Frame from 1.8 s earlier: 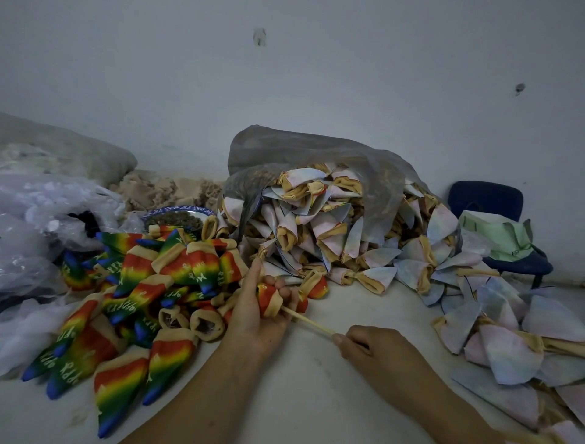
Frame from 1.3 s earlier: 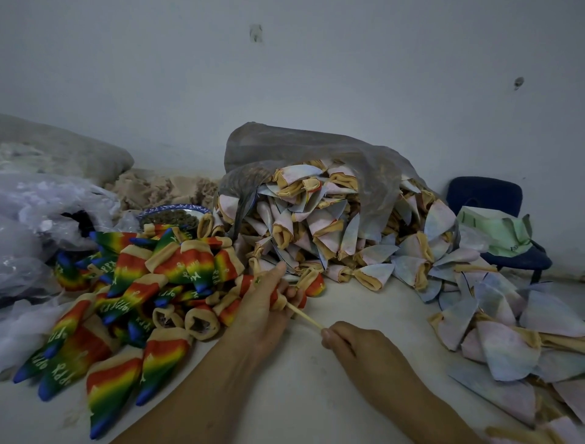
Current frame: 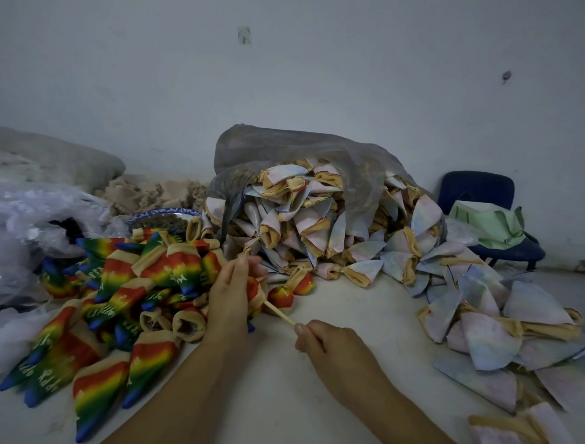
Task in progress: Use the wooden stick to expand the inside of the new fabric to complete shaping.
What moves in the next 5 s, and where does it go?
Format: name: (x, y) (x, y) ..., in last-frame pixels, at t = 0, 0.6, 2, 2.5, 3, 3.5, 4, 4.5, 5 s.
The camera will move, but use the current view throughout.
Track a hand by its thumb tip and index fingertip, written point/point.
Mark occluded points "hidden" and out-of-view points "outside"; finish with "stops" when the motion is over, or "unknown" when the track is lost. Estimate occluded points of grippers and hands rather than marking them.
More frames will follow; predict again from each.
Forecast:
wooden stick: (287, 319) (285, 318) (321, 308) (316, 308) (311, 306) (308, 304) (310, 305) (309, 303) (316, 302)
rainbow fabric cone: (253, 295) (244, 283) (287, 287) (289, 287) (284, 279) (284, 271) (285, 273) (287, 270) (282, 268)
left hand: (237, 255)/(258, 259) (221, 258)/(254, 266) (281, 284)/(292, 265) (279, 289)/(287, 280) (277, 281)/(282, 279) (281, 280)/(285, 279) (283, 278)/(282, 290) (284, 280)/(287, 292) (279, 276)/(277, 286)
right hand: (297, 322)/(295, 342) (295, 324)/(295, 346) (330, 311)/(341, 334) (326, 312)/(338, 336) (322, 311)/(328, 335) (315, 309)/(312, 337) (320, 310)/(323, 342) (316, 308)/(318, 338) (325, 307)/(329, 336)

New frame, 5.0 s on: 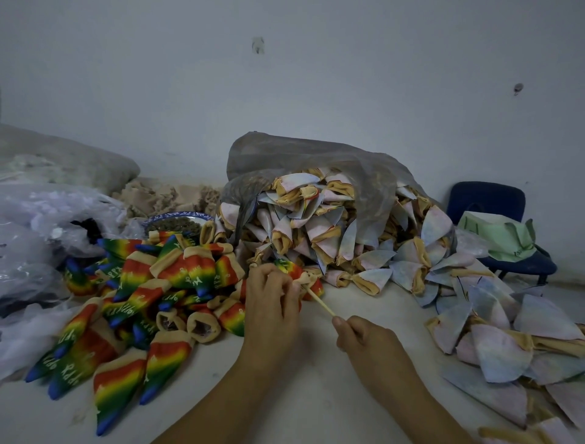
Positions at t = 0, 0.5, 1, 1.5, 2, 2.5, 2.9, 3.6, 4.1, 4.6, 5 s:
wooden stick: (326, 308) (325, 308) (321, 310) (316, 317) (315, 318) (301, 324) (303, 317) (310, 315) (320, 310) (328, 311) (313, 311)
rainbow fabric cone: (294, 274) (303, 277) (294, 283) (282, 295) (279, 297) (268, 293) (276, 284) (290, 284) (291, 288) (294, 287) (284, 280)
left hand: (291, 281)/(289, 291) (305, 285)/(307, 298) (281, 267)/(285, 279) (260, 262)/(285, 262) (258, 259)/(267, 264) (235, 263)/(267, 285) (252, 266)/(271, 281) (277, 264)/(288, 304) (279, 270)/(288, 317) (292, 264)/(303, 299) (294, 268)/(302, 302)
right hand: (336, 314)/(339, 342) (332, 314)/(332, 344) (330, 315)/(329, 347) (325, 321)/(328, 353) (325, 323)/(348, 347) (306, 328)/(313, 364) (310, 321)/(311, 357) (314, 321)/(303, 339) (330, 317)/(332, 333) (343, 321)/(339, 329) (317, 315)/(308, 338)

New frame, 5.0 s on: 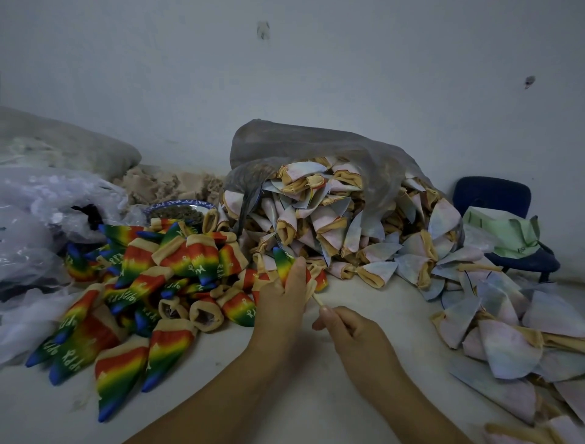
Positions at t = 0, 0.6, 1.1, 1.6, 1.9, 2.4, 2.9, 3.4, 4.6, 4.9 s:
wooden stick: (319, 302) (325, 302) (317, 302) (325, 301) (324, 303) (315, 304) (318, 303) (321, 304) (328, 301) (348, 293)
rainbow fabric cone: (289, 270) (290, 274) (294, 270) (289, 266) (292, 270) (293, 270) (292, 275) (297, 273) (292, 276) (305, 278)
left hand: (299, 259)/(307, 293) (283, 262)/(295, 300) (283, 263)/(307, 298) (288, 258)/(290, 249) (286, 257)/(298, 269) (289, 261)/(303, 287) (275, 264)/(301, 274) (290, 267)/(308, 286) (309, 272)/(314, 310) (313, 272)/(316, 264)
right hand: (323, 306)/(313, 330) (334, 309)/(334, 332) (325, 306)/(314, 334) (337, 311)/(333, 332) (334, 312)/(330, 331) (317, 306)/(313, 338) (324, 306)/(327, 339) (328, 306)/(325, 338) (332, 305)/(326, 316) (354, 299)/(356, 317)

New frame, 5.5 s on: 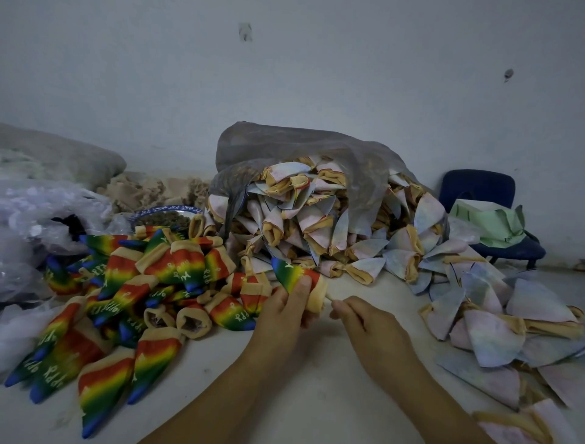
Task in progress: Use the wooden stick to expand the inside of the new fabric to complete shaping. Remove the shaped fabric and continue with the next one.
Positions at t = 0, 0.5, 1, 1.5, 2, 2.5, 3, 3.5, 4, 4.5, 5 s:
wooden stick: (329, 299) (327, 299) (332, 303) (323, 297) (327, 296) (321, 291) (324, 300) (325, 294) (332, 294) (336, 285) (366, 265)
rainbow fabric cone: (298, 279) (301, 265) (295, 274) (279, 273) (284, 276) (275, 270) (280, 273) (272, 274) (284, 277) (207, 259) (212, 281)
left hand: (302, 273)/(316, 300) (300, 272)/(293, 260) (305, 275)/(306, 286) (274, 263)/(295, 299) (272, 270)/(299, 309) (262, 263)/(304, 298) (281, 265)/(293, 267) (265, 262)/(275, 278) (291, 271)/(292, 300) (223, 247)/(261, 250) (304, 287)/(318, 286)
right hand: (337, 299)/(331, 316) (333, 300)/(325, 326) (330, 307)/(331, 321) (330, 303)/(332, 314) (332, 300)/(333, 319) (332, 296)/(332, 322) (332, 304)/(333, 331) (340, 300)/(346, 324) (344, 299)/(352, 326) (355, 299)/(363, 322) (381, 293)/(376, 301)

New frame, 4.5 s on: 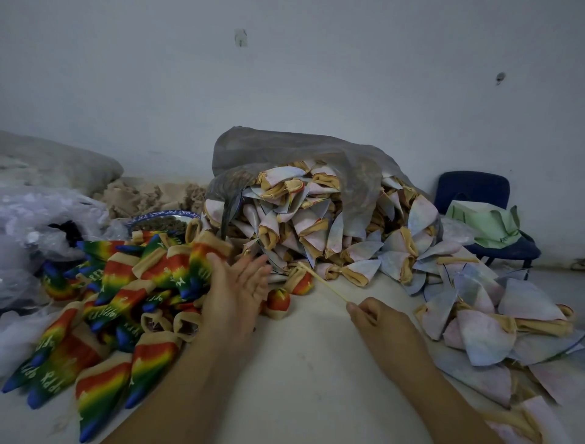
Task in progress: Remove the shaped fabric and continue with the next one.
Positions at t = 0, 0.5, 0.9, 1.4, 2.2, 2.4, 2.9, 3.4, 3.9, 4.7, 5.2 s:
wooden stick: (331, 287) (360, 267) (394, 291) (341, 294) (322, 266) (325, 267) (346, 255) (343, 262) (305, 291) (363, 257) (341, 267)
rainbow fabric cone: (203, 263) (208, 285) stops
inside-out rainbow fabric cone: (437, 312) (437, 312) (404, 300) (367, 287) (328, 296) (322, 298) (329, 297) (319, 291) (323, 296) (321, 302) (329, 306)
left hand: (218, 250)/(257, 253) (299, 289)/(313, 288) (297, 291)/(310, 296) (297, 291)/(311, 298) (323, 292)/(336, 288) (316, 293)/(327, 290) (319, 295)/(327, 295) (309, 287)/(317, 282) (316, 290)/(322, 290) (311, 285)/(321, 294) (322, 293)/(328, 300)
right hand: (350, 300)/(358, 323) (375, 295)/(371, 302) (412, 306)/(413, 307) (364, 307)/(357, 298) (331, 294)/(317, 286) (328, 294)/(318, 285) (342, 286)/(343, 298) (329, 285)/(336, 290) (318, 302)/(326, 273) (329, 289)/(330, 290) (328, 295)/(329, 302)

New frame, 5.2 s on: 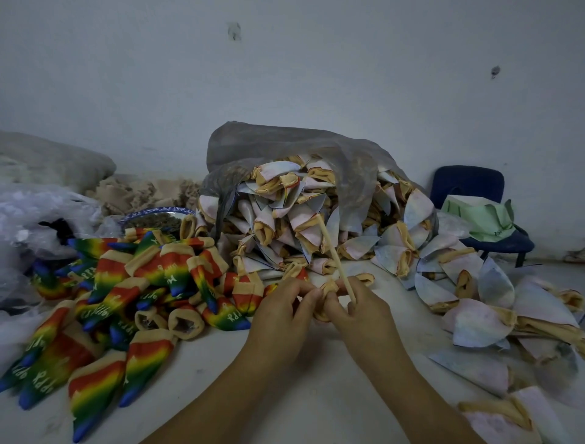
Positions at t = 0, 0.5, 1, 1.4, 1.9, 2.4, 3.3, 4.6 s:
wooden stick: (337, 261) (360, 253) (322, 267) (343, 256) (346, 253) (367, 245) (369, 273) (360, 292)
inside-out rainbow fabric cone: (324, 300) (327, 300) (323, 291) (326, 285) (333, 284) (331, 290) (328, 293) (315, 288)
left hand: (318, 288)/(324, 295) (319, 286)/(325, 279) (310, 285)/(319, 278) (314, 282)/(334, 272) (323, 283)/(335, 271) (325, 286)/(338, 289) (316, 292)/(327, 285) (307, 279)/(317, 275)
right hand: (324, 289)/(325, 296) (332, 285)/(330, 302) (320, 294)/(322, 304) (325, 286)/(328, 290) (330, 284)/(329, 287) (346, 278)/(336, 278) (338, 283)/(325, 285) (332, 280)/(320, 280)

